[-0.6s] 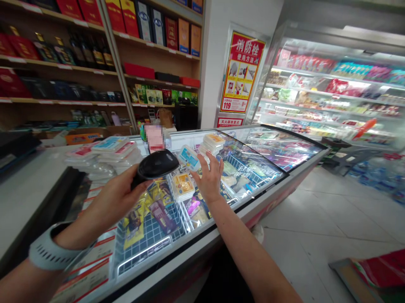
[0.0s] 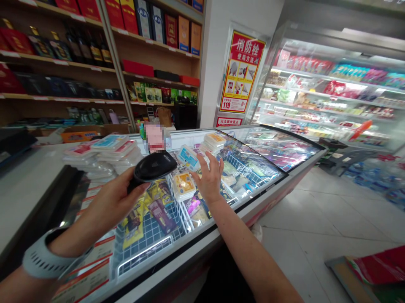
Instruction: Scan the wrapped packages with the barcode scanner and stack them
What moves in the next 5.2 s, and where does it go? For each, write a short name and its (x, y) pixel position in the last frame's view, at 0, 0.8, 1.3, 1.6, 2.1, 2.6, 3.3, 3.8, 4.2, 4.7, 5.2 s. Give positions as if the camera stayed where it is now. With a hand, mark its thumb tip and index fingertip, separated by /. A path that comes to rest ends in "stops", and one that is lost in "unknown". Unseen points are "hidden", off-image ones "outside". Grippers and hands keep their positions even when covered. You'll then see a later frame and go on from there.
wrapped package with blue label: (188, 157) (188, 157) (189, 157) (200, 153) (198, 153) (197, 153) (197, 153) hidden hidden hidden hidden
wrapped package with yellow label: (184, 183) (184, 183) (184, 183) (184, 183) (184, 183) (184, 183) (186, 184) (190, 158) (191, 160) stops
right hand: (191, 170)/(198, 156) (190, 170)/(198, 155) (191, 169)/(198, 156) (197, 162)/(210, 152) (195, 158)/(207, 153) (188, 179)/(203, 175) (182, 194)/(196, 184) (190, 169)/(200, 157) (192, 170)/(200, 160) stops

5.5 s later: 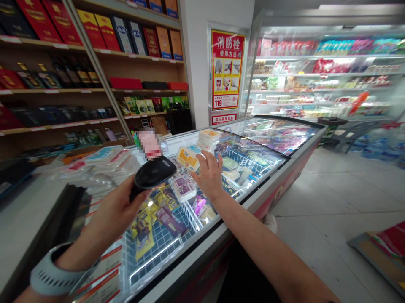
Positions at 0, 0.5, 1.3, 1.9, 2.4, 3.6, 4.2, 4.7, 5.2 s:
black barcode scanner: (154, 173) (153, 172) (150, 171) (147, 169) (147, 170) (152, 172) stops
wrapped package with yellow label: (188, 159) (188, 158) (197, 148) stops
wrapped package with purple label: (184, 186) (184, 186) (184, 186) (184, 186) (184, 185) (190, 157) stops
right hand: (192, 170)/(196, 156) (192, 171)/(196, 155) (195, 154)/(206, 149) (188, 171)/(203, 165) (178, 197)/(193, 183) (194, 167)/(199, 152) stops

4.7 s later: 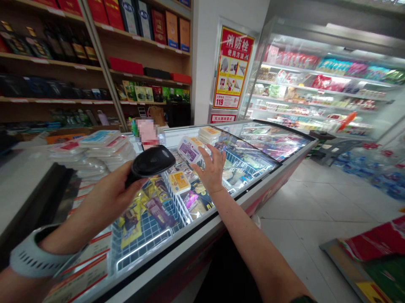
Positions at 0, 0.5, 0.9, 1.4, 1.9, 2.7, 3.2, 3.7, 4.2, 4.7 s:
black barcode scanner: (153, 162) (153, 162) (154, 163) (155, 164) (156, 165) (158, 167) (160, 168) (157, 165) (142, 157) (139, 156)
wrapped package with purple label: (189, 152) (188, 152) (189, 152) (190, 151) (191, 150) (191, 150) (191, 151) (195, 148) (194, 141) (193, 139)
left hand: (148, 178)/(148, 168) (148, 178)/(149, 167) (148, 180)/(149, 170) (149, 179)/(147, 175) (149, 182)/(149, 172) (152, 183)/(154, 172) (155, 184)/(155, 176) (151, 181)/(152, 171) (135, 171)/(138, 163) (133, 171)/(135, 158)
right hand: (193, 161)/(199, 148) (192, 161)/(199, 148) (192, 161)/(199, 148) (193, 161)/(200, 148) (192, 160)/(200, 148) (192, 161)/(201, 148) (190, 162)/(200, 149) (196, 158)/(206, 147) (194, 145)/(205, 140) (179, 173)/(196, 168)

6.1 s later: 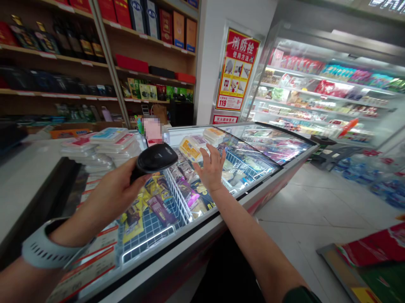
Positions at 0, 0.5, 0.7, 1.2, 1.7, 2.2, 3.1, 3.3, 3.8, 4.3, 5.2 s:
black barcode scanner: (156, 158) (156, 158) (157, 159) (158, 160) (151, 155) (74, 124) (66, 121) (67, 120) (89, 129) (120, 138) (137, 147)
wrapped package with yellow label: (190, 150) (191, 150) (192, 149) (194, 150) (200, 137) stops
wrapped package with purple label: hidden hidden hidden hidden hidden hidden hidden hidden (176, 174) (179, 173) (186, 171)
wrapped package with red label: (123, 139) (123, 139) (123, 139) (123, 139) (123, 139) (123, 139) (131, 141) (144, 143) (139, 175) stops
wrapped package with blue label: (109, 135) (109, 135) (109, 135) (109, 135) (109, 135) (111, 135) (115, 135) (131, 138) (131, 167) stops
left hand: (152, 174)/(153, 163) (152, 174)/(152, 163) (152, 175)/(152, 163) (152, 175)/(154, 164) (145, 171)/(148, 159) (88, 146)/(76, 137) (82, 143)/(66, 130) (85, 144)/(70, 131) (100, 148)/(90, 137) (123, 158)/(118, 149) (137, 164)/(133, 153)
right hand: (194, 162)/(200, 150) (195, 162)/(201, 149) (194, 163)/(201, 149) (195, 160)/(205, 149) (199, 142)/(211, 137) (136, 174)/(151, 146) (127, 159)/(140, 137) (143, 162)/(155, 142) (173, 191)/(179, 162) (180, 183)/(185, 163) (183, 181)/(195, 171)

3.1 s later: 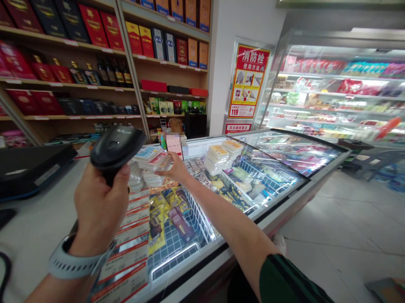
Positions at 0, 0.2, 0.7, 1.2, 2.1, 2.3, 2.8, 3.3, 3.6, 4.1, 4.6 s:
black barcode scanner: (116, 148) (118, 147) (132, 153) (154, 159) (167, 166) (174, 170) (190, 179) (192, 182) (193, 182) (191, 181) (168, 167)
wrapped package with purple label: hidden hidden (198, 188) (201, 187) (208, 186) (213, 182) (223, 172) (222, 172) (222, 173) (222, 172) (231, 181)
wrapped package with red label: (158, 158) (170, 160) (165, 190) stops
wrapped package with blue label: (146, 153) (160, 156) (160, 183) stops
left hand: (128, 166)/(115, 155) (130, 167)/(117, 155) (140, 170)/(131, 160) (157, 177)/(151, 168) (168, 183)/(163, 171) (173, 186)/(170, 172) (187, 198)/(184, 186) (189, 200)/(188, 182) (189, 201)/(188, 185) (189, 199)/(186, 185) (168, 183)/(164, 175)
right hand: (154, 174)/(165, 153) (168, 177)/(178, 157) (195, 205)/(199, 176) (202, 197)/(206, 176) (205, 195)/(216, 185) (213, 191)/(220, 179) (223, 184)/(231, 171) (222, 183)/(231, 171) (222, 183)/(230, 172) (221, 183)/(232, 171) (230, 187)/(239, 181)

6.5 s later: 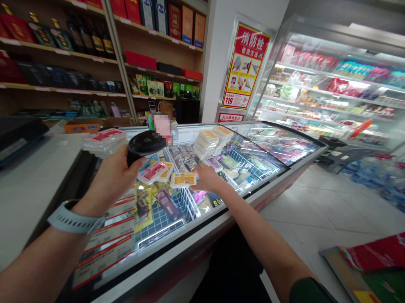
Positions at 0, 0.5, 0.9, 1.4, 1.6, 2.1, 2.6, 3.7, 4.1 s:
black barcode scanner: (146, 144) (183, 167) (186, 170) (186, 173) (188, 175) (188, 176) (189, 177) (132, 139) (123, 136)
wrapped package with yellow label: (184, 179) (210, 169) (213, 168) (213, 168) (214, 168) (218, 163) stops
left hand: (145, 158)/(140, 153) (177, 180)/(177, 171) (179, 185)/(180, 176) (180, 187)/(181, 176) (181, 189)/(183, 178) (183, 190)/(184, 175) (184, 190)/(184, 177) (135, 154)/(128, 149) (125, 149)/(114, 143)
right hand: (191, 188)/(193, 174) (205, 178)/(218, 169) (206, 177)/(221, 169) (206, 176)/(221, 169) (206, 175)/(222, 169) (213, 171)/(225, 166) (214, 171)/(224, 166) (213, 166)/(224, 159) (149, 180)/(171, 166)

